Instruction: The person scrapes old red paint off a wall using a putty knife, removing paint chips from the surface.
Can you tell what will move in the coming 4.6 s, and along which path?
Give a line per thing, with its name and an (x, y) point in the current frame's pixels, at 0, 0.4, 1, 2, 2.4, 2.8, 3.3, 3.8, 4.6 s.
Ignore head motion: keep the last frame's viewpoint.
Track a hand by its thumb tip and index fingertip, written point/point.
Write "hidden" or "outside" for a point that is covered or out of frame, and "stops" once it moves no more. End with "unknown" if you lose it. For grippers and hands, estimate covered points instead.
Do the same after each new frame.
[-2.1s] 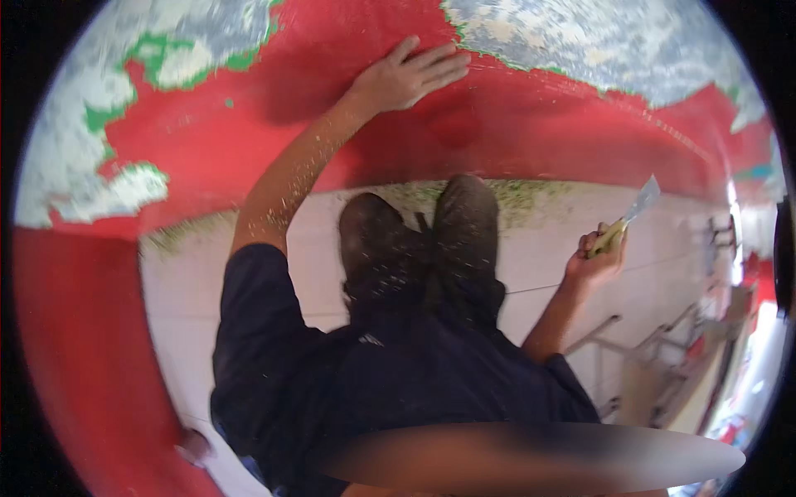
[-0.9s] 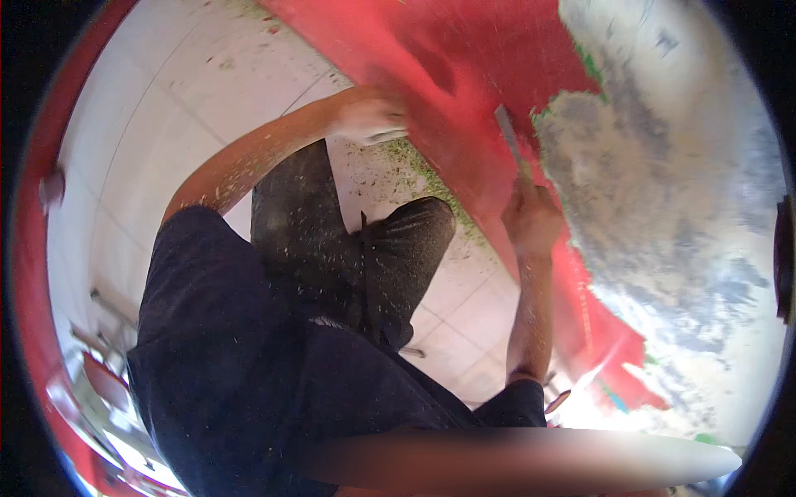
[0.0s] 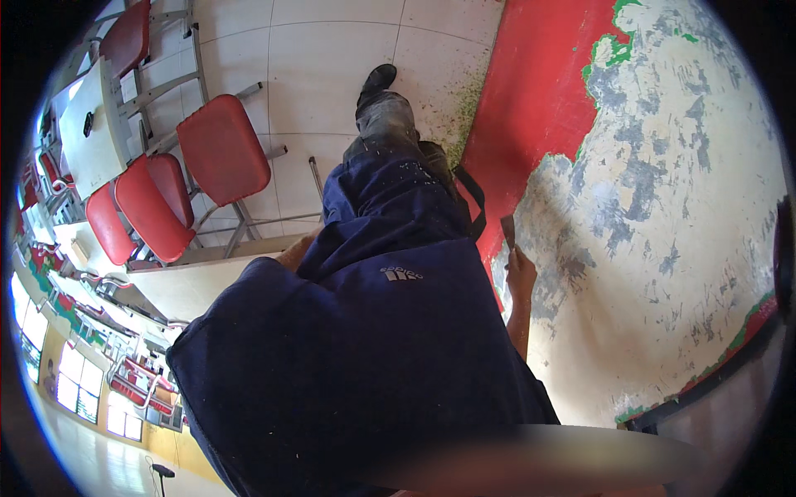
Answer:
putty knife with yellow handle: (511, 246) (515, 230) (524, 209) (536, 166) (539, 171) (543, 187) (550, 172) (546, 182) (540, 181)
left hand: (332, 218)/(337, 219) (331, 254)/(335, 254) (337, 222)/(334, 220) (545, 158)/(546, 166) (549, 166)/(548, 178) (549, 173)/(554, 191) (558, 166)/(557, 184) (553, 171)/(549, 190) (551, 175)/(548, 188)
right hand: (513, 251)/(517, 245) (516, 235)/(519, 226) (514, 221)/(526, 206) (522, 183)/(535, 173) (521, 178)/(535, 169) (528, 197)/(543, 192) (538, 183)/(547, 180) (532, 193)/(541, 192) (526, 187)/(533, 179)

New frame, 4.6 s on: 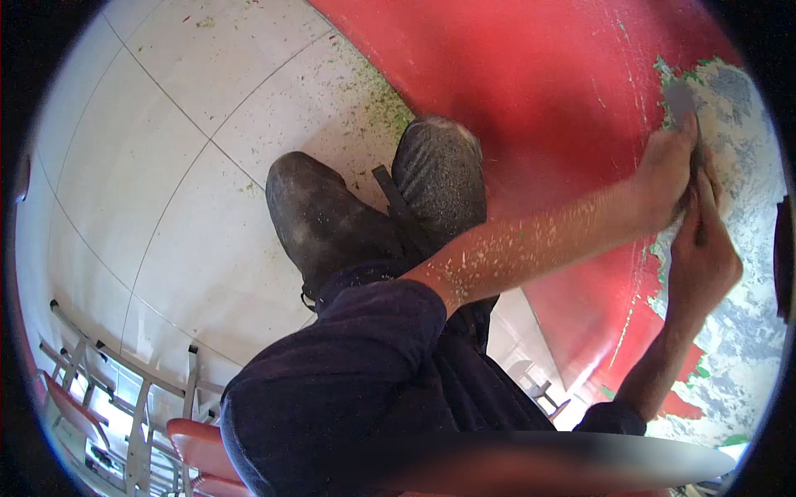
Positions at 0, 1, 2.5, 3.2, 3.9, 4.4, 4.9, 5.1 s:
putty knife with yellow handle: (690, 149) (689, 136) (662, 151) (631, 108) (626, 122) (610, 97) (612, 79) (611, 115)
left hand: (677, 110)/(701, 148) (669, 86)/(693, 133) (659, 94)/(679, 133) (633, 59)/(642, 101) (637, 82)/(630, 121) (614, 49)/(619, 94) (618, 25)/(626, 69) (625, 69)/(623, 110)
right hand: (696, 198)/(698, 168) (691, 182)/(693, 149) (656, 204)/(667, 174) (603, 157)/(620, 135) (599, 155)/(625, 131) (577, 143)/(600, 115) (588, 129)/(604, 100) (585, 152)/(596, 127)

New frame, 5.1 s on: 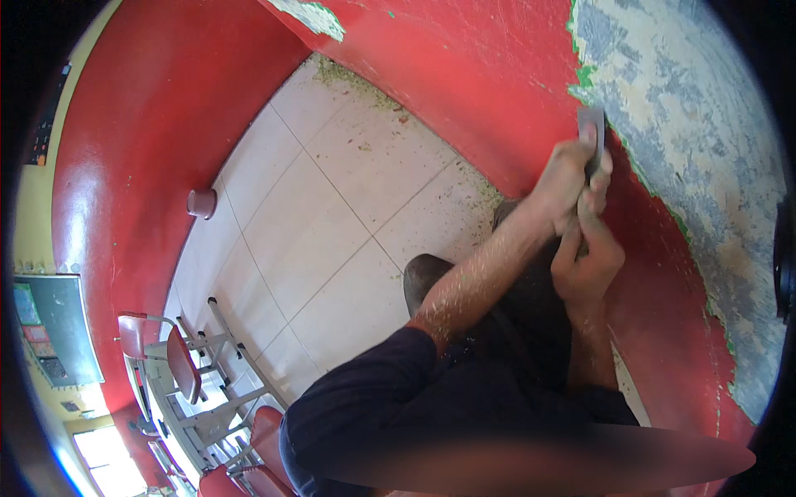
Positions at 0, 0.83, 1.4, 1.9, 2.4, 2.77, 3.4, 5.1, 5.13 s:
putty knife with yellow handle: (588, 171) (604, 190) (611, 179) (614, 177) (604, 168) (589, 121) (597, 147) (670, 125) (705, 149)
left hand: (583, 119)/(602, 159) (597, 133)/(618, 182) (609, 136)/(625, 179) (615, 131)/(631, 184) (595, 111)/(618, 160) (580, 87)/(610, 134) (586, 92)/(618, 145) (498, 3)/(552, 16) (541, 13)/(547, 12)
right hand: (574, 217)/(578, 189) (585, 232)/(591, 204) (589, 230)/(596, 201) (591, 232)/(598, 200) (581, 223)/(589, 188) (578, 190)/(578, 156) (576, 206)/(580, 172) (655, 174)/(702, 99) (680, 189)/(729, 124)

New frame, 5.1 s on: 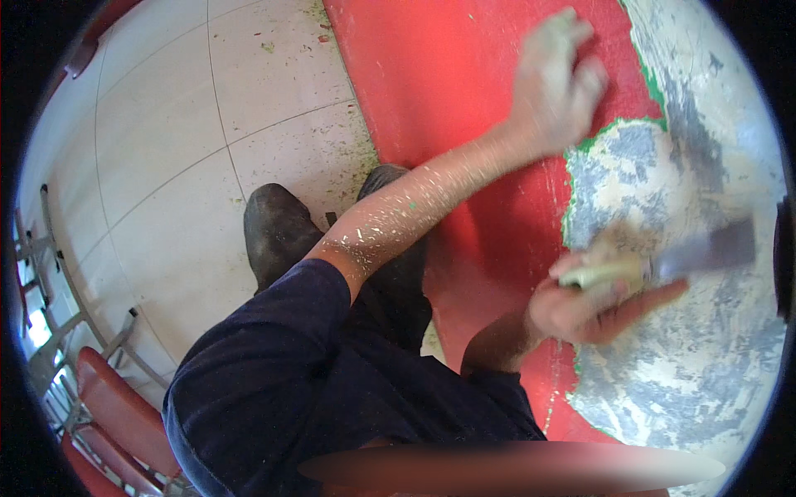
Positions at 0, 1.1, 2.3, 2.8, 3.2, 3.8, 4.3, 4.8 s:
putty knife with yellow handle: (657, 266) (612, 203) (660, 189) (653, 409) (589, 444) (561, 432) (555, 396) (559, 407)
left hand: (609, 91)/(607, 89) (630, 178)/(633, 207) (671, 179)/(665, 196) (510, 310)/(529, 317) (554, 240)/(577, 215) (429, 270)/(422, 260) (429, 266)/(424, 255) (510, 309)/(510, 307)
right hand: (634, 278)/(676, 263) (588, 232)/(603, 216) (641, 240)/(670, 220) (643, 409)/(661, 411) (578, 441)/(578, 430) (547, 427)/(560, 434) (540, 410)/(555, 397) (547, 417)/(559, 403)

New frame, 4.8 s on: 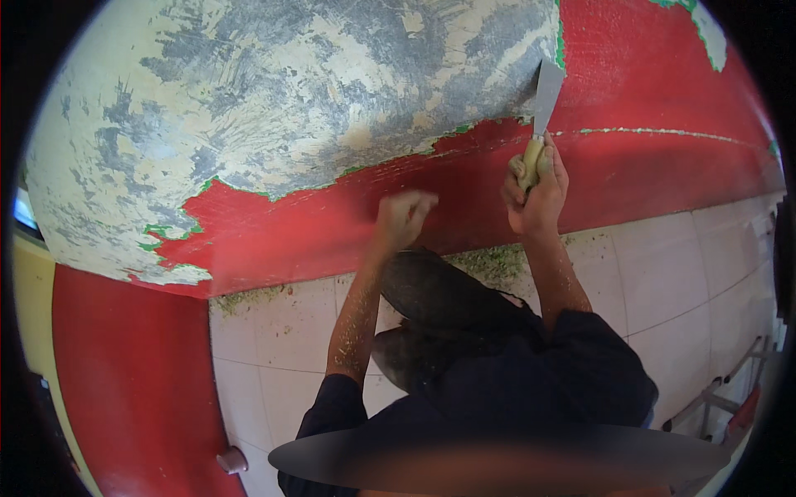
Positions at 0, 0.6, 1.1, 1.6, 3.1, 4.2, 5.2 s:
putty knife with yellow handle: (539, 130) (547, 155) (538, 144) (535, 134) (537, 118) (543, 96) (535, 136)
left hand: (428, 205)/(431, 202) (399, 116)/(410, 97) (443, 139)/(449, 133) (540, 104)/(556, 121) (533, 83)/(546, 103) (545, 66)/(557, 95) (538, 93)/(547, 115)
right hand: (553, 148)/(535, 129) (564, 166)/(558, 143) (546, 163)/(547, 139) (541, 165)/(542, 141) (538, 166)/(542, 133) (552, 160)/(551, 131) (542, 174)/(546, 147)

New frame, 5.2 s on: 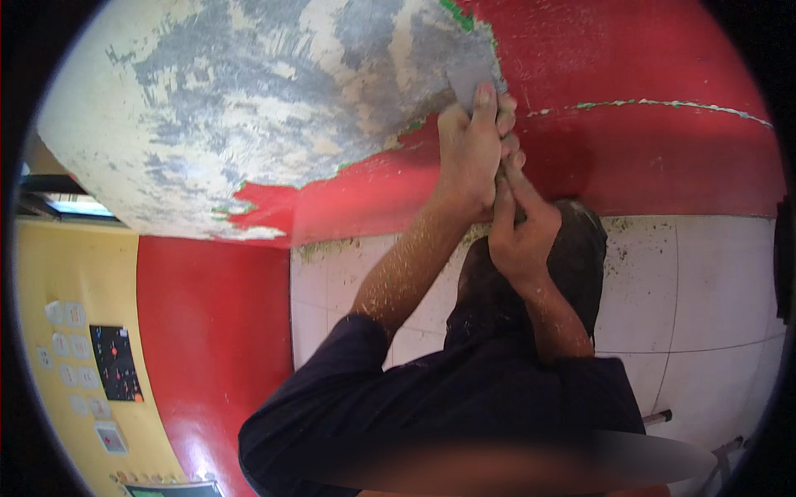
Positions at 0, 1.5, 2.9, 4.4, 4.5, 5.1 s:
putty knife with yellow handle: (488, 124) (474, 95) (470, 84) (492, 140) (488, 124) (485, 144)
left hand: (484, 67)/(508, 93) (468, 51)/(499, 77) (461, 29)/(494, 64) (498, 98)/(514, 129) (495, 84)/(512, 123) (488, 103)/(507, 136)
right hand: (504, 172)/(506, 137) (499, 155)/(496, 117) (495, 144)/(492, 105) (503, 191)/(506, 162) (505, 181)/(507, 150) (501, 192)/(502, 165)

